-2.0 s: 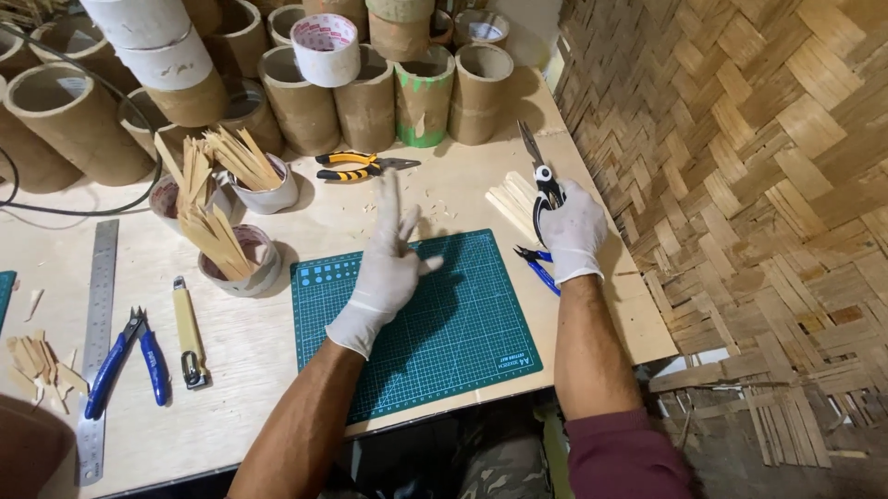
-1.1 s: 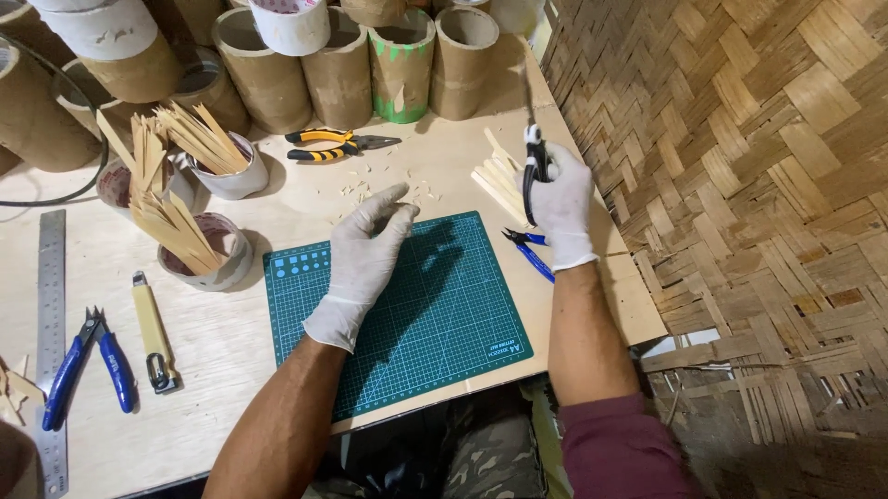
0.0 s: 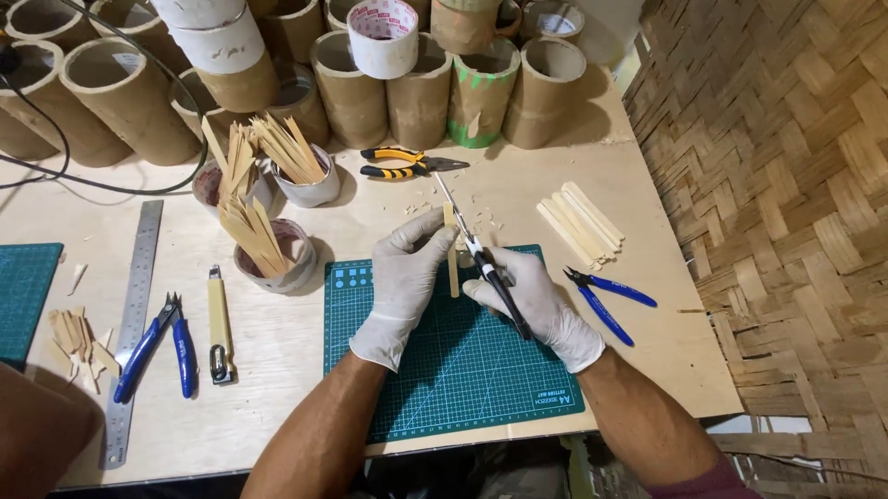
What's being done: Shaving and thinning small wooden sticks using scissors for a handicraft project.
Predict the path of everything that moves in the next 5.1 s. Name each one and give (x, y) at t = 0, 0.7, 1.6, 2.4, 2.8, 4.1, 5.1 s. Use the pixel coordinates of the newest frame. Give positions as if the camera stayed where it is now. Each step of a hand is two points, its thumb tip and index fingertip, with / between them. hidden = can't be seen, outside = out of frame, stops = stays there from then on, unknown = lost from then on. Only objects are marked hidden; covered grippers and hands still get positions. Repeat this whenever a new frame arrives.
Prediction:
flat wooden craft stick: (452, 252) (447, 252) (445, 257) (457, 270) (456, 273) (442, 256) (444, 260)
left hand: (460, 227)/(449, 208) (456, 226)/(444, 208) (445, 224)/(442, 218) (458, 239)/(457, 235) (459, 240)/(456, 239) (443, 223)/(433, 220) (450, 228)/(442, 221)
right hand: (466, 288)/(474, 285) (456, 290)/(457, 266) (454, 292)/(456, 260) (459, 292)/(463, 284) (459, 291)/(464, 284) (456, 292)/(456, 273) (451, 296)/(452, 279)

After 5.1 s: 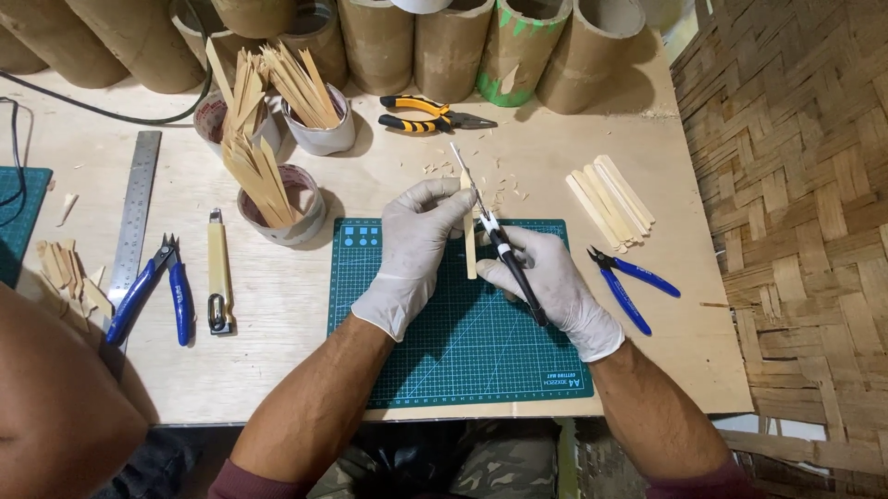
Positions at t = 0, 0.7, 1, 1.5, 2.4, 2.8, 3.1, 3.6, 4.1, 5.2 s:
black and white scissors: (491, 225) (491, 224) (492, 224) (492, 225) (497, 225) (494, 227) (489, 229) (498, 209) (500, 205) (620, 166)
flat wooden craft stick: (469, 226) (468, 229) (469, 229) (471, 231) (481, 243) (479, 245) (477, 246) hidden hidden hidden
left hand: (479, 191)/(470, 183) (479, 195)/(469, 187) (478, 195)/(469, 187) (480, 197)/(472, 190) (485, 207)/(477, 206) (483, 207)/(475, 208) (480, 210)/(471, 211) (405, 139)/(398, 134) (260, 143)/(246, 148) (361, 120)/(368, 117)
right hand: (474, 266)/(474, 247) (478, 268)/(475, 251) (478, 267)/(475, 248) (478, 267)/(476, 252) (485, 267)/(486, 264) (479, 268)/(483, 266) (474, 269)/(484, 276) (478, 249)/(484, 236) (478, 243)/(486, 222) (615, 192)/(624, 191)

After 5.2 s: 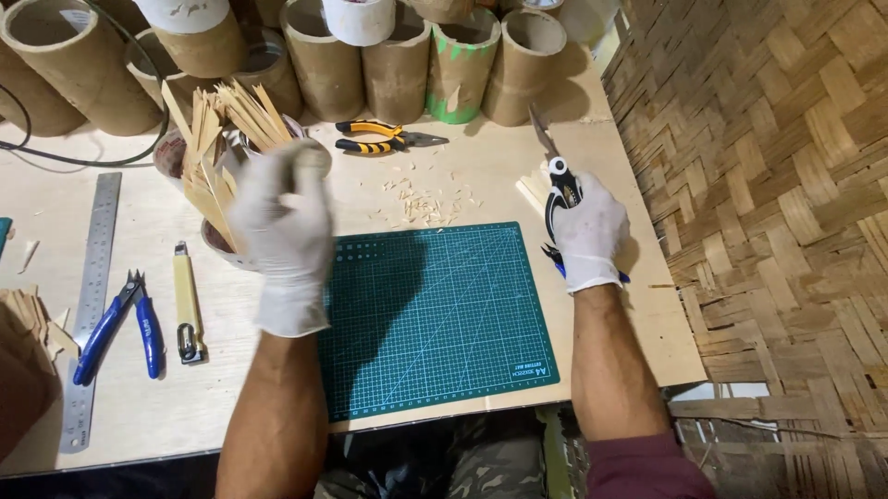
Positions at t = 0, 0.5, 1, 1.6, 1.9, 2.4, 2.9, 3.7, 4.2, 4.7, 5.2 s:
black and white scissors: (558, 168) (559, 153) (471, 191) (451, 223) (446, 223) (445, 225) (446, 227) (447, 232) (440, 234) (446, 221) (449, 223)
flat wooden craft stick: hidden (531, 174) (456, 236) (420, 225) (419, 226) (424, 228) (429, 239) (439, 252) (436, 256) (407, 236) (423, 229)
left hand: (308, 144)/(314, 140) (435, 202)/(436, 188) (454, 214)/(457, 200) (423, 199)/(410, 187) (426, 196)/(411, 186) (431, 199)/(418, 192) (434, 203)/(429, 207) (432, 214)/(434, 217) (428, 221)/(431, 223) (409, 195)/(416, 196) (424, 201)/(418, 196)
right hand: (556, 192)/(565, 190) (542, 188)/(552, 168) (440, 240)/(449, 230) (445, 264)/(440, 246) (440, 266)/(438, 245) (436, 267)/(435, 247) (437, 271)/(436, 247) (442, 272)/(442, 264) (430, 272)/(442, 276) (434, 255)/(440, 249) (440, 261)/(437, 247)

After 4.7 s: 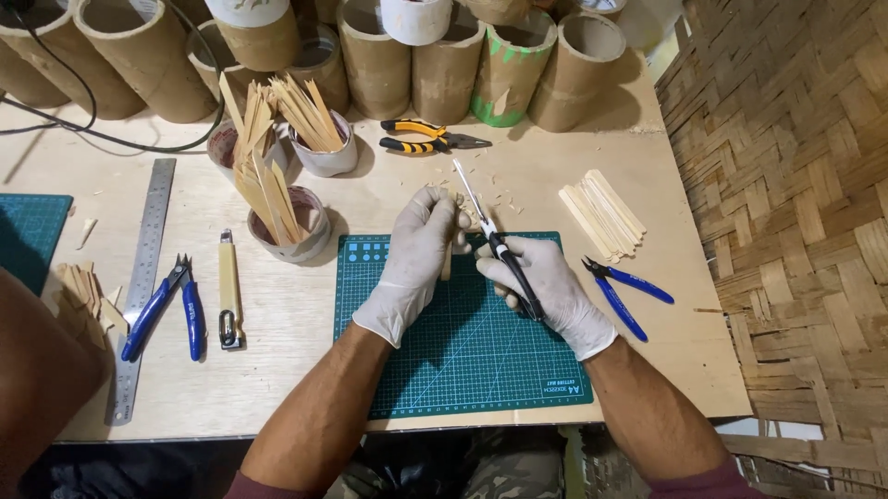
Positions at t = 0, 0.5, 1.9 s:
flat wooden craft stick: (448, 243) (465, 236) (476, 244)
left hand: (454, 201)/(460, 202) (469, 208)/(462, 202) (478, 212)/(470, 211)

